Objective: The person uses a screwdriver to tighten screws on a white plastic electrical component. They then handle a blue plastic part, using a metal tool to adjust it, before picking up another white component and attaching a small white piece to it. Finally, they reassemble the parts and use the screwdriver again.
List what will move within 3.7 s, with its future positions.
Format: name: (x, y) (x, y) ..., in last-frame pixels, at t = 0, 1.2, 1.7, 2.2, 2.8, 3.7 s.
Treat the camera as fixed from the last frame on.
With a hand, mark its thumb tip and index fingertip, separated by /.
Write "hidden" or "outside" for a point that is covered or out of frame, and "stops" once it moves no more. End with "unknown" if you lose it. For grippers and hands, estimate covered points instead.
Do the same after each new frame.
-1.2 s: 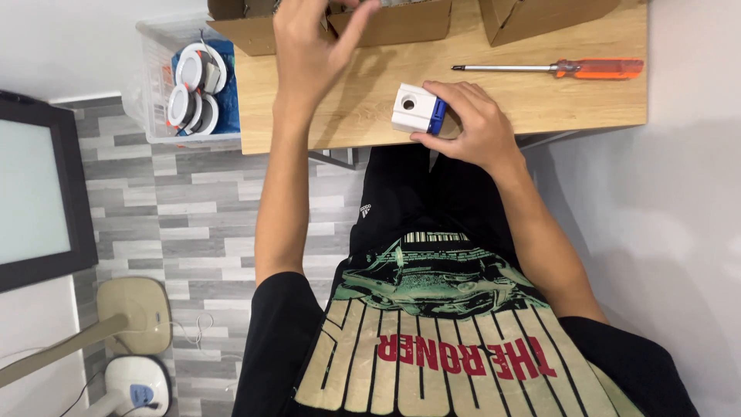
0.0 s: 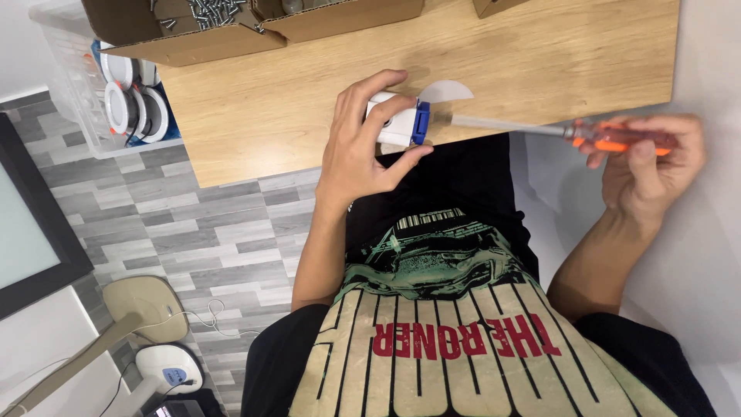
orange-handled screwdriver: (570, 132) (533, 154) (533, 151) (529, 153) (533, 153) (536, 151)
right hand: (640, 141)/(639, 128) (596, 143)/(572, 164) (576, 168)/(587, 148) (585, 146)/(567, 147) (597, 140)/(575, 148) (573, 166)/(586, 157)

